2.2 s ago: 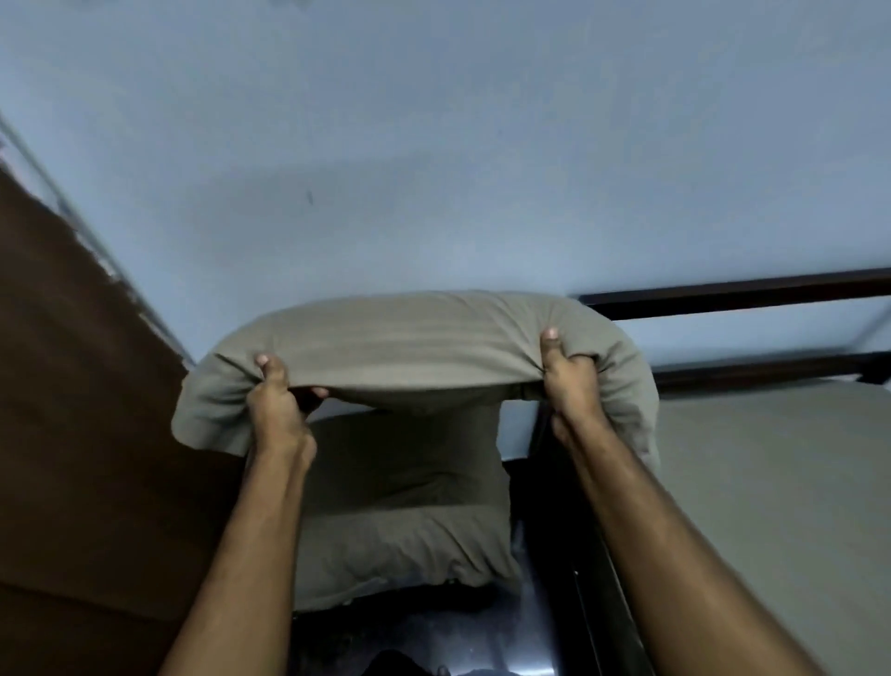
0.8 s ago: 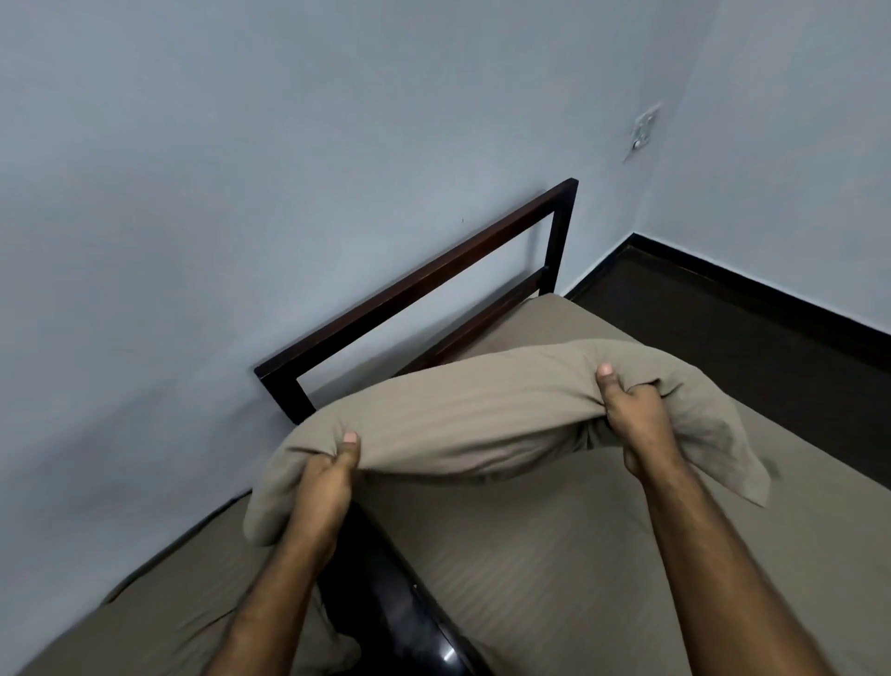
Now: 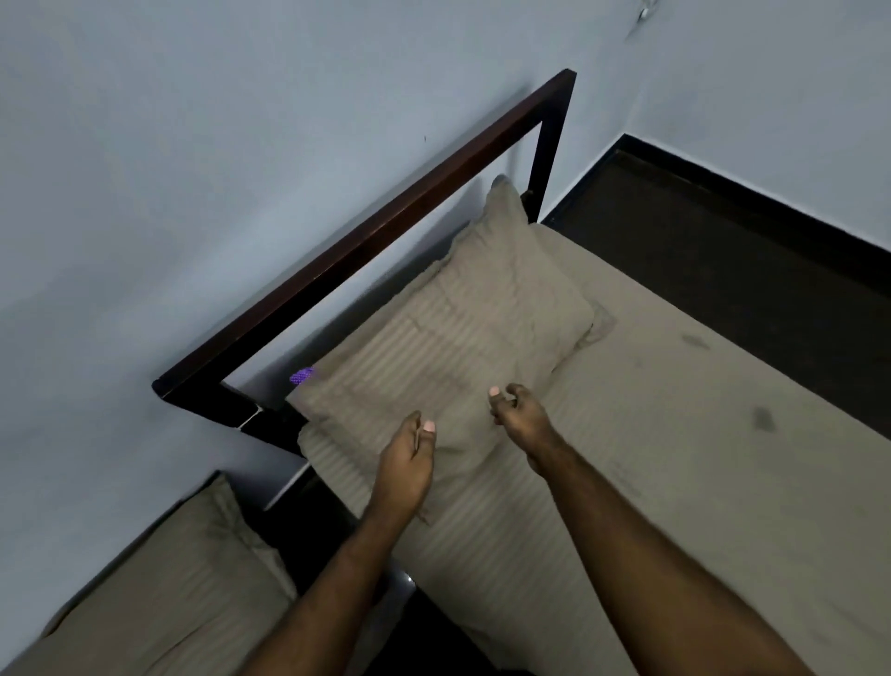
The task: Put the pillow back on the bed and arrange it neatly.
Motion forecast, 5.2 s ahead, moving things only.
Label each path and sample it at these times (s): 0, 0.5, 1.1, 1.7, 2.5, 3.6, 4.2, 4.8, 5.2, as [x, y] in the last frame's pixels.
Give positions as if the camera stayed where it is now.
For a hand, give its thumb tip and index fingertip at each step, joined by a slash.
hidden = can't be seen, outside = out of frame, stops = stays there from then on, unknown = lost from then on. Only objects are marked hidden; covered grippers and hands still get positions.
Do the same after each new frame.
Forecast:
beige striped pillow: [452, 348] [458, 346] [475, 353] [484, 377] [470, 368] [477, 377] stops
beige striped pillow: [167, 599] [167, 599] [167, 599] [167, 599] [167, 599] [167, 599] [167, 599] outside outside
left hand: [429, 423]/[420, 413] [385, 387]/[368, 368] [398, 321]/[385, 342] [382, 369]/[380, 369] [315, 401]/[326, 403] [223, 558]/[222, 545] outside outside outside
right hand: [488, 386]/[506, 389] [467, 413]/[489, 422] [497, 384]/[494, 388] [495, 415]/[511, 416] [436, 515]/[467, 508] [292, 603]/[344, 558] outside outside outside

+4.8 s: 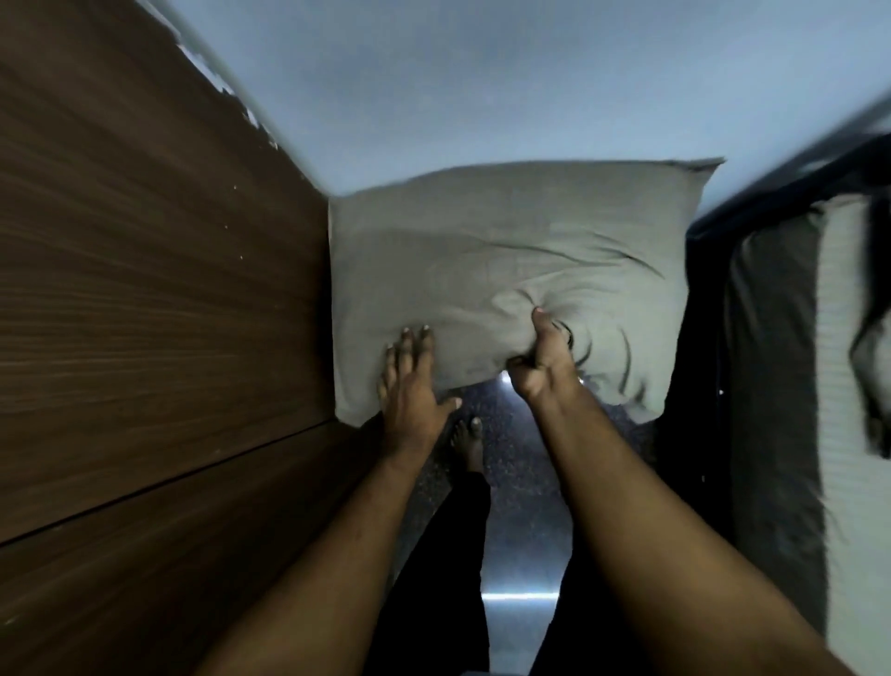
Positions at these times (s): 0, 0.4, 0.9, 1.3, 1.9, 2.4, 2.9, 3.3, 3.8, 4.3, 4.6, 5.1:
beige striped pillow: [508, 279] [651, 273] outside outside outside outside outside outside outside outside outside outside
left hand: [460, 401]/[421, 333] [481, 305]/[487, 278] outside unknown
right hand: [532, 313]/[512, 312] [659, 239]/[672, 251] outside unknown

